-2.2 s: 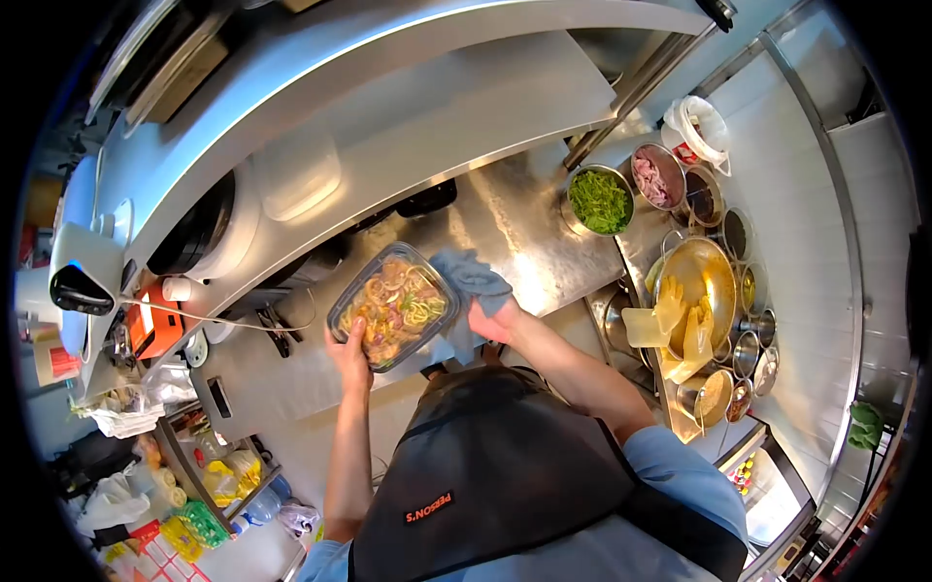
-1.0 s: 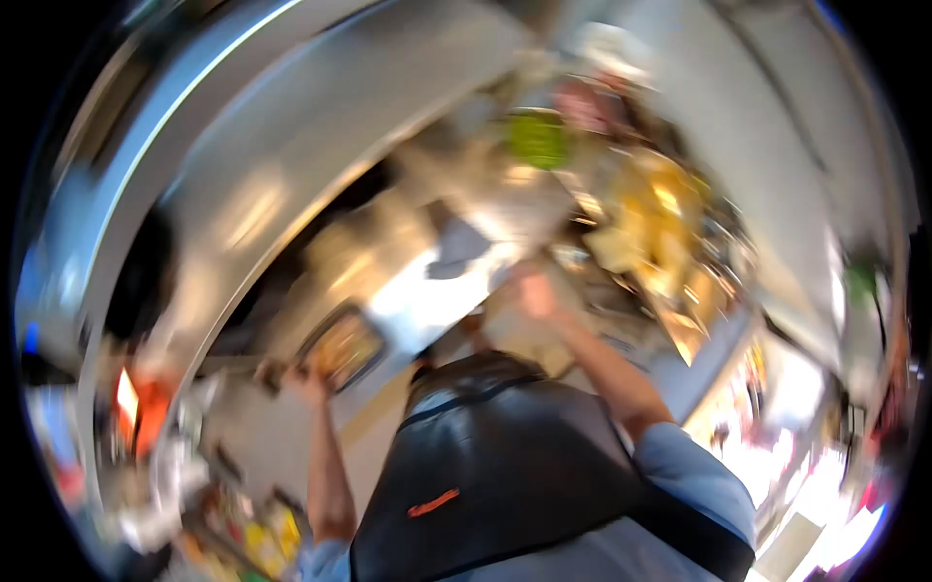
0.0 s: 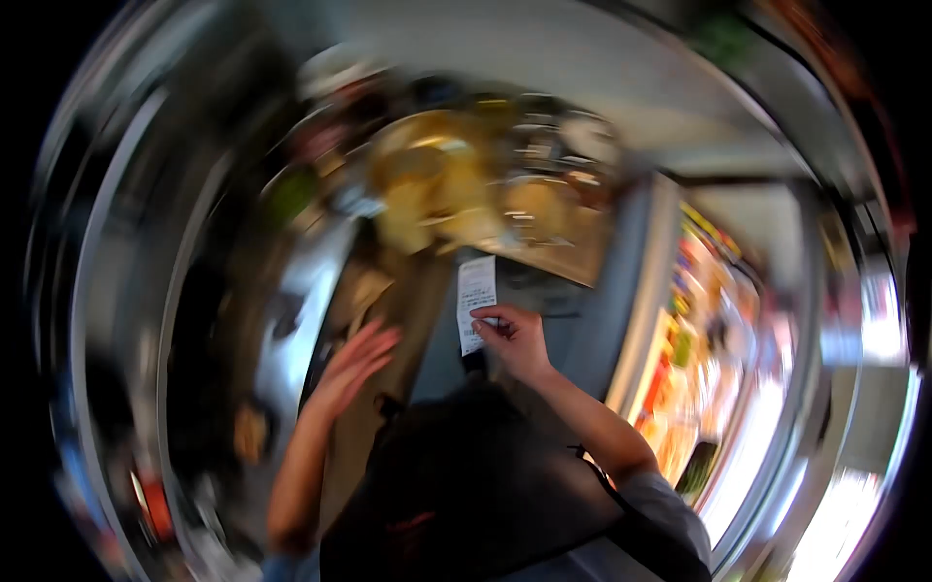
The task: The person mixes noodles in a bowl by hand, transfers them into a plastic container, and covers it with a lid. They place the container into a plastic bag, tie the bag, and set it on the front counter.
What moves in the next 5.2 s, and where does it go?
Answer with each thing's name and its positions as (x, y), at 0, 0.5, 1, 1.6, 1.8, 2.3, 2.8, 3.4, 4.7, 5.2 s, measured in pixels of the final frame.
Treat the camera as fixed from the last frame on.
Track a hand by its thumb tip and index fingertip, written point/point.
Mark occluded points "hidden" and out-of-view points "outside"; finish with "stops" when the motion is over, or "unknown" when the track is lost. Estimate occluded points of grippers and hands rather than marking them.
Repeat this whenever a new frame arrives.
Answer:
white paper order receipt: (476, 303) (240, 545) outside (155, 514) (156, 516) (156, 516) (155, 515) (227, 536) (243, 537) (243, 537)
white plastic bag with yellow logo: hidden hidden hidden hidden hidden hidden hidden hidden outside (252, 581)
left hand: (366, 360)/(380, 321) (218, 561)/(187, 542) outside (174, 529)/(173, 525) (173, 532)/(173, 529) (174, 529)/(173, 526) (174, 526)/(173, 522) (221, 545)/(215, 540) outside outside
right hand: (476, 327)/(475, 318) (269, 555)/(262, 558) outside (142, 512)/(134, 509) (142, 514)/(139, 511) (142, 520)/(140, 517) (141, 521)/(139, 518) (171, 560)/(170, 560) (213, 568)/(227, 563) (232, 553)/(240, 555)

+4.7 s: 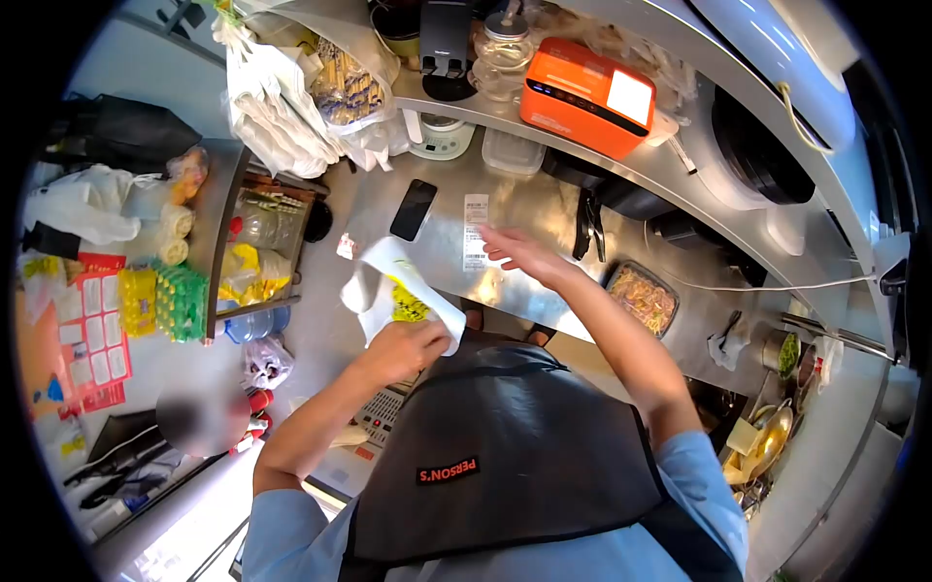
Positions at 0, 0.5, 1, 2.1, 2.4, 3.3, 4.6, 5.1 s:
black lidded container of noodles: (641, 298) (641, 298) (641, 298) (679, 335) (592, 285) (567, 264) stops
white plastic bag with yellow logo: (403, 295) (465, 326) (559, 295) (524, 278) (546, 309) (572, 291) (545, 274) (597, 265)
wrapped disposable chopsticks: hidden hidden hidden hidden hidden hidden (241, 42) (454, 160)
left hand: (431, 353)/(442, 344) (487, 393)/(491, 384) (557, 296)/(560, 293) (503, 248)/(514, 248) (541, 273)/(547, 264) (532, 234)/(526, 211) (511, 244)/(531, 207) (517, 216)/(531, 187)
right hand: (490, 225)/(483, 239) (548, 299)/(534, 302) (624, 293)/(635, 294) (708, 366)/(720, 354) (649, 319)/(663, 311) (652, 285)/(645, 279) (243, 39)/(234, 45) (546, 252)/(552, 242)

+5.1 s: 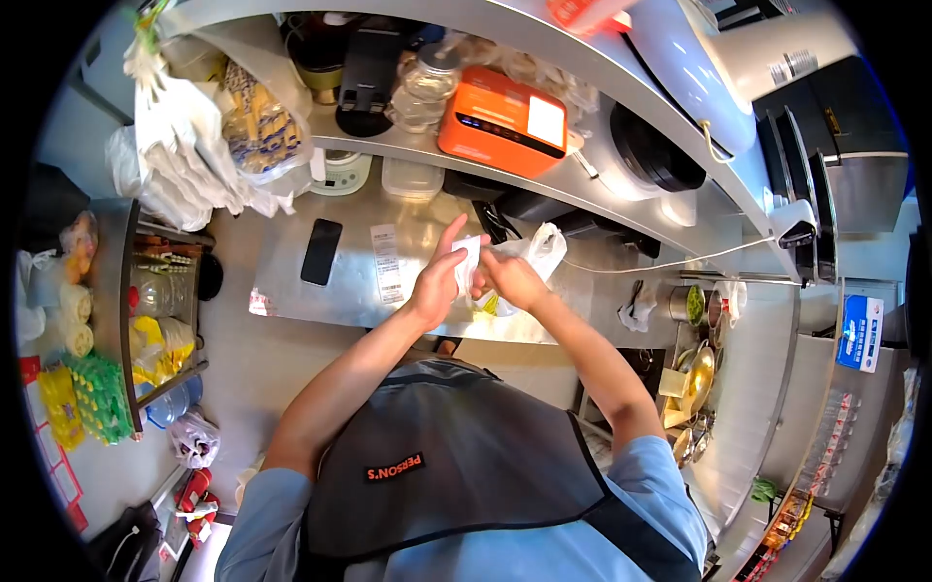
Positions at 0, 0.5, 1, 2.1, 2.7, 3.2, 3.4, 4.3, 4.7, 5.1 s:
white paper order receipt: (386, 263) (386, 263) (372, 277) (479, 297) (473, 307) (469, 309) (472, 307) (480, 297) stops
white plastic bag with yellow logo: (517, 274) (490, 279) (490, 279) (498, 282) (490, 288) (496, 289) (503, 288) (541, 289) (522, 285) (494, 283)
wrapped disposable chopsticks: (401, 204) (488, 266) (488, 266) hidden hidden hidden hidden hidden hidden hidden
black and silver stapler: (495, 223) (495, 223) (518, 240) (506, 292) (514, 286) (495, 291) (498, 291) (561, 283) stops
left hand: (460, 250)/(461, 218) (443, 248)/(433, 225) (379, 273)/(365, 263) (472, 303)/(473, 288) (471, 292)/(473, 284) (462, 297)/(466, 283) (470, 298)/(477, 279) (502, 274)/(501, 249) (479, 281)/(470, 235) (469, 298)/(475, 249)
right hand: (478, 274)/(479, 263) (584, 261)/(583, 252) (526, 248)/(536, 241) (515, 320)/(501, 308) (537, 271)/(533, 263) (504, 275)/(505, 266) (510, 282)/(517, 277) (590, 288)/(591, 287) (598, 265)/(589, 268) (528, 237)/(532, 234)

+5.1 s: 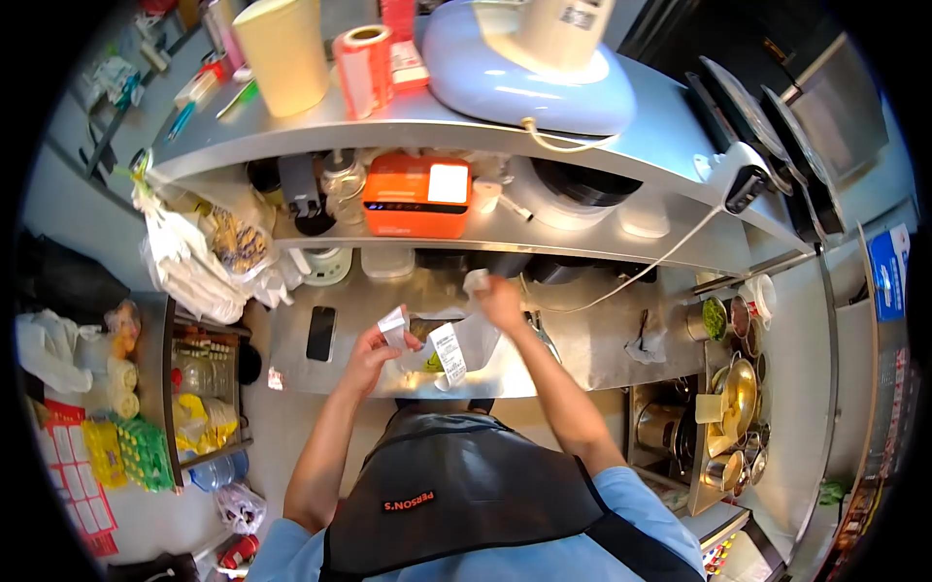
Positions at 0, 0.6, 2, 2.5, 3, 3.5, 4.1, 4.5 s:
white plastic bag with yellow logo: (441, 340) (423, 344) (435, 340) (421, 330) (430, 331) (420, 341) stops
roll of red stickers: (363, 70) (363, 70) (363, 70) (363, 70) (363, 70) (363, 70) (386, 84) (377, 77)
left hand: (397, 354)/(404, 311) (389, 340)/(394, 305) (447, 321)/(442, 311) (449, 333)/(435, 318) (399, 323)/(385, 307) (370, 328)/(362, 310) (315, 66)/(333, 32) (334, 61)/(348, 32)
right hand: (478, 292)/(484, 289) (436, 343)/(439, 355) (430, 302)/(422, 295) (464, 290)/(463, 301) (471, 293)/(466, 302) (478, 299)/(488, 294) (381, 69)/(386, 59) (367, 72)/(353, 64)

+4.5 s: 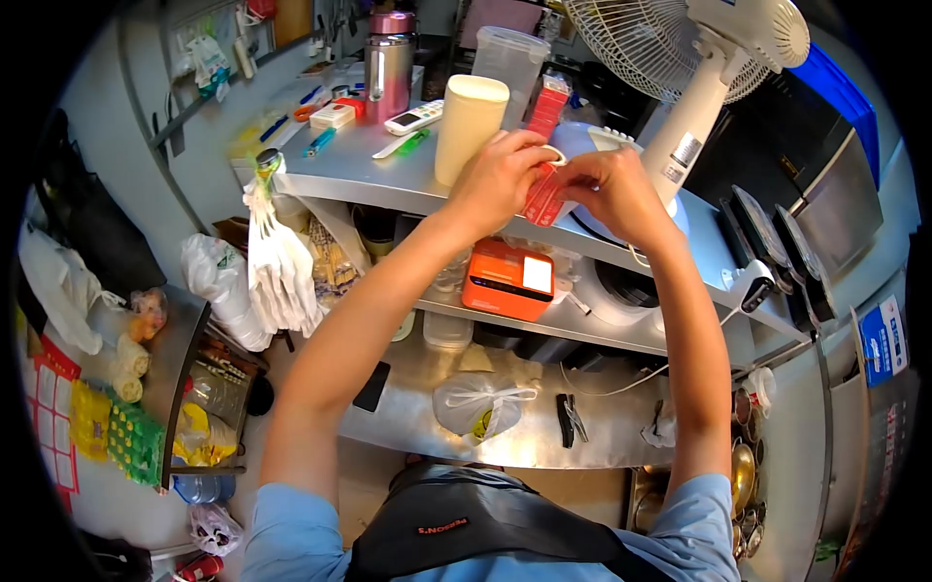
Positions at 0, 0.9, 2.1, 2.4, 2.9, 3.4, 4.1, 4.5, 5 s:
white paper order receipt: (491, 414) (491, 414) (491, 414) (491, 414) (491, 414) (491, 414) (564, 468) outside hidden
white plastic bag with yellow logo: (478, 407) (478, 407) (495, 400) (483, 399) (501, 396) (501, 401) (588, 472) outside hidden
red seal sticker: hidden (555, 207) (483, 344) (482, 381) (485, 381) (526, 409) (586, 447) outside hidden
left hand: (539, 171)/(554, 153) (540, 168)/(555, 152) (482, 369)/(479, 360) (479, 353)/(475, 344) (489, 367)/(482, 359) (453, 393)/(442, 385) (564, 414)/(573, 414) (694, 574)/(680, 581) outside
right hand: (567, 191)/(559, 181) (576, 191)/(568, 181) (501, 348)/(501, 344) (480, 385)/(490, 381) (486, 384)/(497, 379) (506, 387)/(502, 380) (610, 503)/(607, 493) outside unknown

